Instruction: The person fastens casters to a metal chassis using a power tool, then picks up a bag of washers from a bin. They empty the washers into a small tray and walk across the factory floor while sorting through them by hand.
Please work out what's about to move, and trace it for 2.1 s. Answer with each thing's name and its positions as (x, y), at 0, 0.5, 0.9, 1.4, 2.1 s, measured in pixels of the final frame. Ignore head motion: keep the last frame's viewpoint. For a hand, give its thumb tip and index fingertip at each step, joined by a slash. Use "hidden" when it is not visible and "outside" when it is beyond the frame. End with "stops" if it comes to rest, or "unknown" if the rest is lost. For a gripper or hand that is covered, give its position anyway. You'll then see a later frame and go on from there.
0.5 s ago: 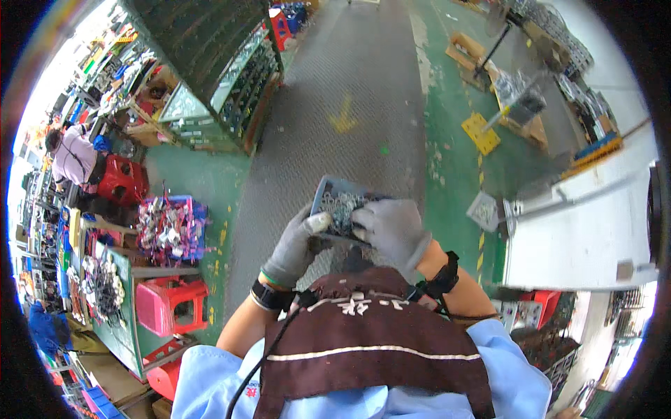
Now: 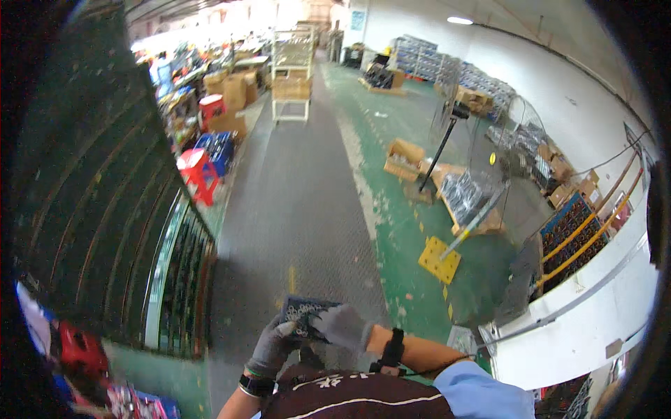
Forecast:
small blue tray of washers: (308, 317) (310, 174) (303, 115) (345, 95) (384, 80)
left hand: (290, 324)/(303, 312) (300, 174)/(308, 178) (295, 114)/(303, 119) (337, 89)/(342, 96) (379, 76)/(382, 81)
right hand: (319, 326)/(321, 323) (312, 186)/(315, 185) (308, 122)/(310, 122) (360, 92)/(357, 93) (405, 88)/(400, 89)

